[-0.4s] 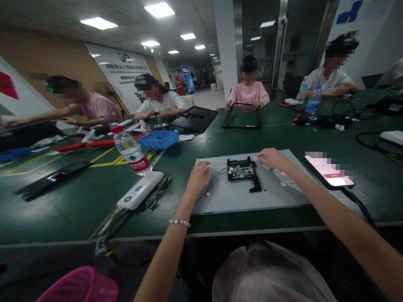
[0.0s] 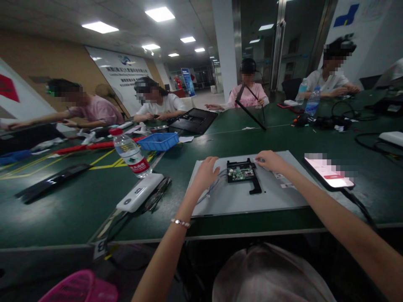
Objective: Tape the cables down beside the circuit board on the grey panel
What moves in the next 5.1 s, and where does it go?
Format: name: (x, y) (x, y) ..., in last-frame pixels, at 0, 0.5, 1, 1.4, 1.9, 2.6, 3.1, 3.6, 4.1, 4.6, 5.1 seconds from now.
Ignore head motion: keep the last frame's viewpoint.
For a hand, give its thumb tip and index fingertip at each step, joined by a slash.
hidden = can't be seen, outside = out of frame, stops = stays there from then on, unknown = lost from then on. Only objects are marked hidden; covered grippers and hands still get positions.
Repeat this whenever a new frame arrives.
left hand: (218, 167)/(220, 160) (232, 163)/(232, 157) (227, 164)/(233, 161) (232, 163)/(233, 157) (235, 181)/(231, 156) stops
right hand: (257, 162)/(256, 160) (257, 159)/(256, 162) (256, 158)/(254, 160) (256, 158)/(255, 160) (251, 156)/(250, 158) (235, 162)/(233, 163) (235, 161)/(234, 162) (235, 162)/(233, 163) (236, 161)/(234, 163) (248, 156)/(244, 158) (269, 169)/(267, 166)

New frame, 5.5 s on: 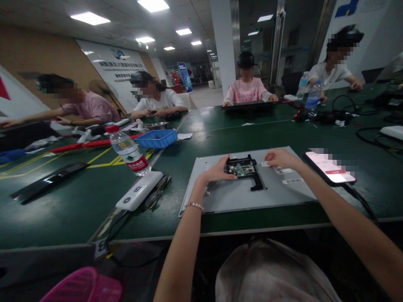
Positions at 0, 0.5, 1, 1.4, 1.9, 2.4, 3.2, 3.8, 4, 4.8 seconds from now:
short white tape strip: (265, 164) (257, 169) stops
right hand: (268, 164)/(265, 162) (257, 169)/(257, 167) (258, 169)/(257, 169) (258, 169)/(257, 170) (258, 167)/(258, 169) (258, 169)/(258, 170) (259, 165)/(259, 166) (259, 161)/(257, 164) (257, 169)/(254, 165) (258, 168)/(257, 168)

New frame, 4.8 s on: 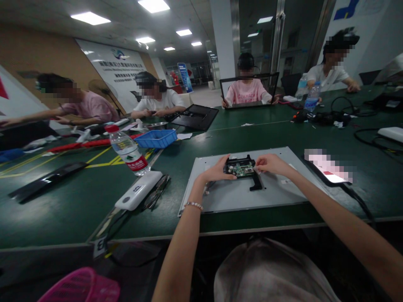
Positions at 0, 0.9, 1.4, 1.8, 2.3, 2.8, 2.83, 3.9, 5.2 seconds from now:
white tape strip: hidden (207, 176) (206, 177) (207, 177) (215, 177) (216, 179) (216, 179) (216, 181) (218, 178)
left hand: (235, 179)/(230, 154) (211, 165)/(213, 159) (211, 168)/(212, 169) (209, 167)/(210, 167) (214, 167)/(215, 168) (217, 170)/(217, 170) (217, 171)/(217, 170) stops
right hand: (257, 168)/(256, 168) (258, 167)/(256, 167) (258, 166)/(255, 166) (258, 164)/(255, 164) (257, 161)/(254, 162) (231, 180)/(225, 179) (231, 179)/(224, 179) (225, 182)/(221, 183) (224, 182)/(222, 184)

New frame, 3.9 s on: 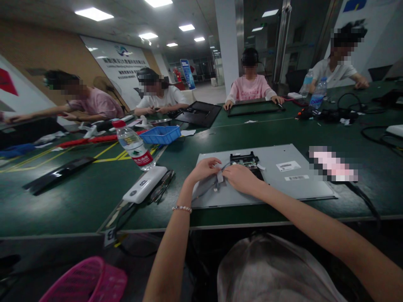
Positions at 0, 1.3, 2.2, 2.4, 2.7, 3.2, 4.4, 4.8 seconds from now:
short white tape strip: (261, 167) (261, 167) (261, 167) (261, 167) (261, 167) (261, 165) (268, 160) (268, 161)
left hand: (219, 170)/(222, 165) (219, 169)/(222, 166) (224, 170)/(223, 170) (226, 173)/(223, 169) (226, 179)/(223, 169) (227, 181)/(227, 175) (240, 154)/(240, 154) (238, 149)/(237, 151)
right hand: (229, 177)/(225, 178) (228, 177)/(225, 179) (230, 191)/(222, 190) (224, 203)/(219, 190) (236, 197)/(230, 186) (264, 165)/(261, 162) (271, 156)/(269, 154) (270, 155)/(267, 153)

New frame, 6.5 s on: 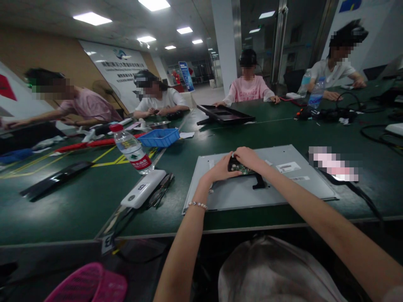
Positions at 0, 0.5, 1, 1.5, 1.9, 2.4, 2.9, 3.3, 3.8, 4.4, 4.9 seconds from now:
short white tape strip: hidden hidden (268, 163) (267, 162) (262, 168) (260, 166) (262, 162) (260, 166) (260, 166) (260, 164) (261, 169)
left hand: (240, 174)/(235, 152) (240, 174)/(233, 152) (240, 175)/(232, 151) (240, 174)/(233, 150) (245, 172)/(241, 149) (254, 170)/(259, 160) (252, 170)/(256, 159) (254, 173)/(259, 161) (258, 173)/(263, 166) (256, 168)/(260, 161) (256, 172)/(261, 169)
right hand: (237, 156)/(235, 157) (237, 156)/(235, 158) (268, 160)/(268, 156) (269, 162)/(266, 161) (264, 166)/(261, 164) (261, 166)/(256, 159) (266, 161)/(258, 152) (263, 167)/(253, 157) (261, 165)/(254, 156) (262, 163)/(260, 162) (261, 168)/(258, 168)

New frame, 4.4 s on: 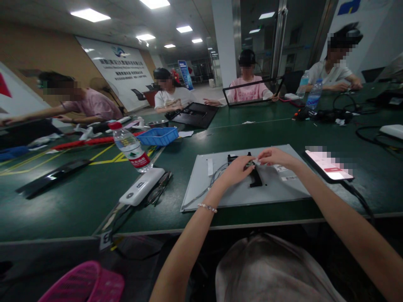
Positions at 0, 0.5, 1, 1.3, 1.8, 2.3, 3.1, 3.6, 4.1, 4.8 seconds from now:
white tape strip: (210, 167) (210, 167) (210, 167) (210, 167) (210, 167) (215, 168) (216, 171) (218, 174) stops
left hand: (253, 167)/(257, 160) (253, 171)/(258, 168) (253, 171)/(257, 167) (252, 169)/(256, 161) (211, 160)/(211, 154) (210, 158)/(211, 158) (214, 164)/(216, 159) (218, 171)/(220, 169) stops
right hand: (259, 162)/(257, 161) (258, 167)/(256, 167) (259, 168)/(257, 167) (260, 164)/(259, 164) (261, 159)/(260, 163) (260, 155)/(258, 157) (226, 187)/(221, 183) (224, 191)/(220, 185) (224, 190)/(220, 185) (224, 185)/(223, 185)

